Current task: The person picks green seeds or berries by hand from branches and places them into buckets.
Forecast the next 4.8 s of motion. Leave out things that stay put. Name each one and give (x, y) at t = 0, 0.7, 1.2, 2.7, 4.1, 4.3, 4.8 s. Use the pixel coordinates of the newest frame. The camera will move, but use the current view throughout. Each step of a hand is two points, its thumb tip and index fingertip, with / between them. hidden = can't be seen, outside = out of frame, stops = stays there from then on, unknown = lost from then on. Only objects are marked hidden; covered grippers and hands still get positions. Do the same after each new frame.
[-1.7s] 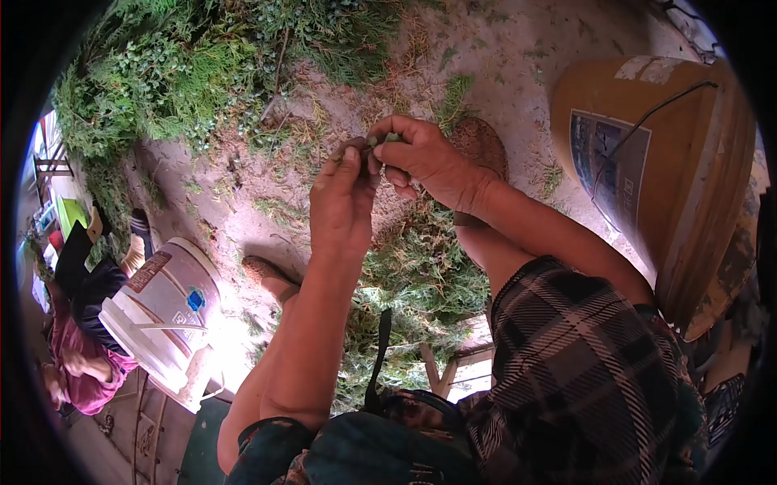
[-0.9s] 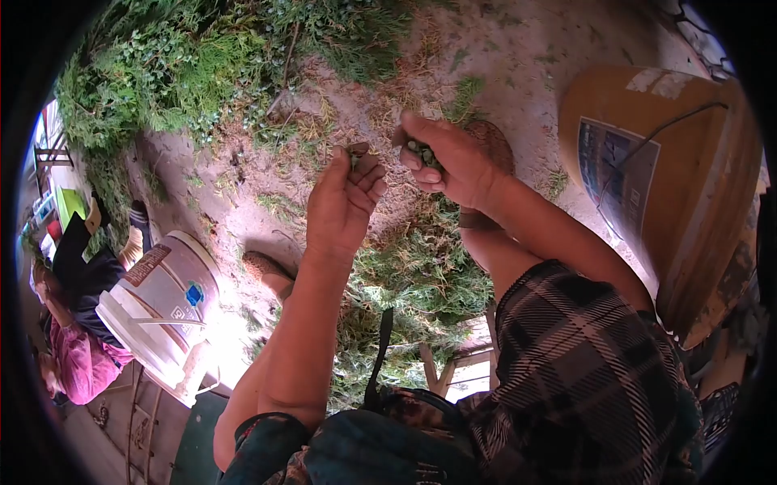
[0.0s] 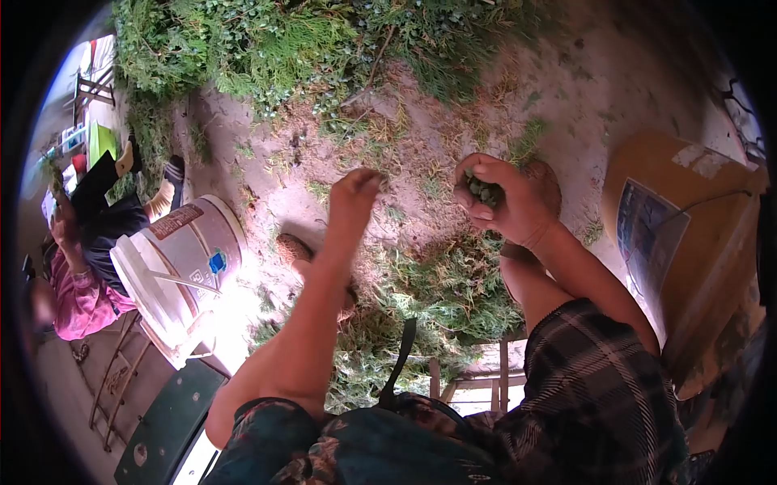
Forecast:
handful of green berries: (484, 192) (468, 202) (472, 203) (489, 201) (474, 200) (475, 200) (484, 200)
left hand: (377, 181)/(379, 173) (387, 202)/(388, 196) (330, 131)/(324, 125) (420, 196)/(420, 186) (422, 182)/(426, 166) (433, 184)/(435, 163) (372, 168)/(372, 156)
right hand: (481, 161)/(465, 180) (457, 170)/(447, 186) (462, 176)/(455, 193) (481, 168)/(472, 189) (462, 180)/(454, 180) (466, 179)/(455, 178) (472, 178)/(464, 193)

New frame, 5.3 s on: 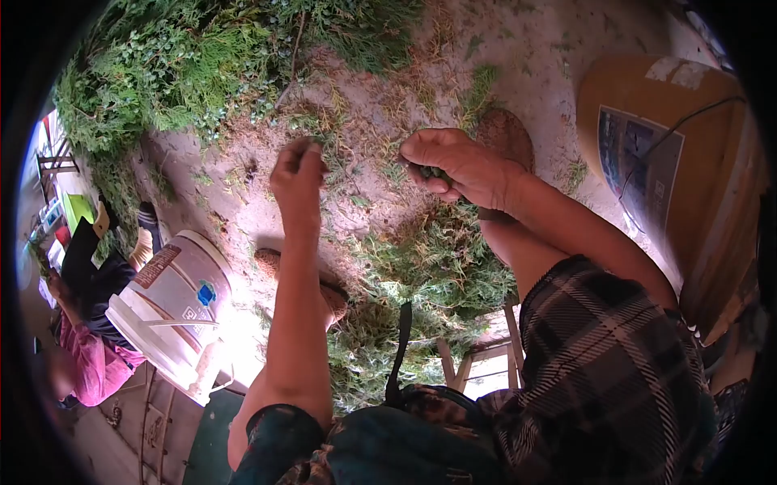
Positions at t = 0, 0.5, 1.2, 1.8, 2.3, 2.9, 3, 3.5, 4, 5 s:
handful of green berries: (432, 173) (435, 172) (425, 180) (435, 165) (441, 167) (439, 168) (438, 161) (429, 157) (450, 132) (428, 161)
left hand: (316, 147)/(313, 144) (299, 126)/(290, 122) (380, 156)/(382, 153) (283, 155)/(283, 148) (255, 121)/(251, 121) (318, 126)/(321, 109) (342, 125)/(345, 111) (365, 130)/(363, 119) (271, 133)/(266, 130) (251, 126)/(251, 125)
right hand: (409, 144)/(409, 167) (409, 138)/(410, 166) (400, 153)/(398, 173) (412, 133)/(415, 156) (419, 134)/(420, 157) (412, 135)/(417, 159) (416, 126)/(420, 152) (408, 138)/(405, 149) (434, 94)/(424, 123) (414, 125)/(397, 151)

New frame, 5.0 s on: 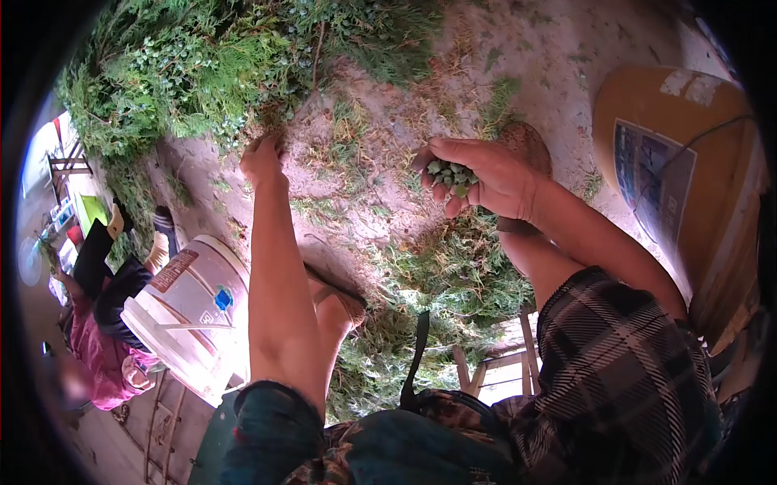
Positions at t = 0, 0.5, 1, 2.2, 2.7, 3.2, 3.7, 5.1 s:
handful of green berries: (452, 176) (467, 167) (463, 176) stops
left hand: (271, 135)/(271, 134) (450, 186)/(463, 171) (295, 116)/(280, 107) (330, 132)/(332, 128) (326, 116)/(306, 108) (317, 147)/(314, 136) (373, 123)/(367, 117) (386, 150)/(388, 143)
right hand: (438, 141)/(421, 165) (457, 133)/(439, 153) (449, 143)/(438, 165) (447, 145)/(437, 166) (449, 136)/(437, 156) (451, 143)/(440, 160) (447, 140)/(438, 163) (449, 140)/(436, 157)

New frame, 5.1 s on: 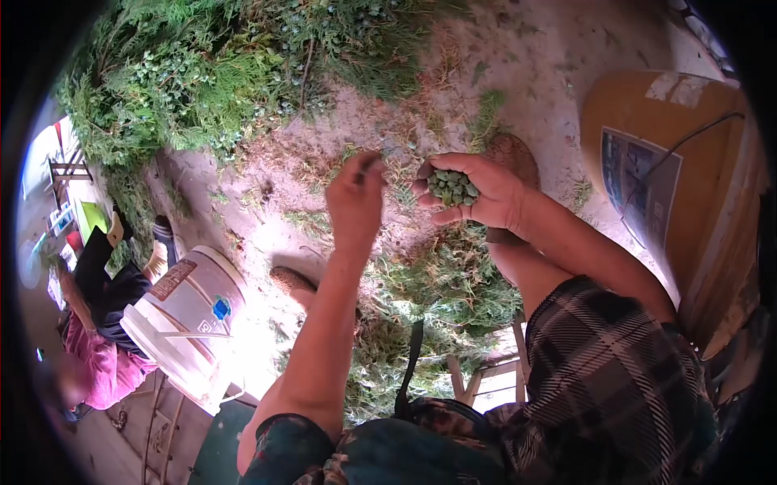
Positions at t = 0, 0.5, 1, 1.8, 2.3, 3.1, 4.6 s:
handful of green berries: (452, 188) (468, 181) (469, 176) (465, 183) (455, 196) (454, 206) (500, 268)
left hand: (375, 166)/(377, 158) (407, 144)/(404, 128) (395, 138)/(388, 116) (301, 161)/(299, 155) (325, 154)/(327, 140) (405, 180)/(405, 161) (444, 265)/(440, 212)
right hand: (435, 155)/(422, 172) (451, 146)/(447, 164) (458, 145)/(445, 160) (452, 146)/(445, 167) (428, 162)/(429, 180) (429, 184)/(422, 190) (476, 256)/(470, 259)

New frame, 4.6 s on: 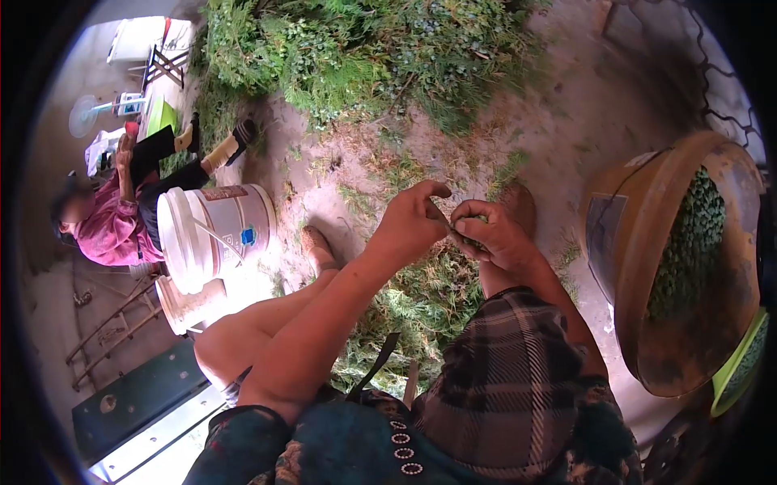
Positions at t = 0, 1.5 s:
left hand: (438, 225)/(448, 193) (456, 259)/(459, 240)
right hand: (460, 223)/(456, 228) (496, 288)/(501, 272)

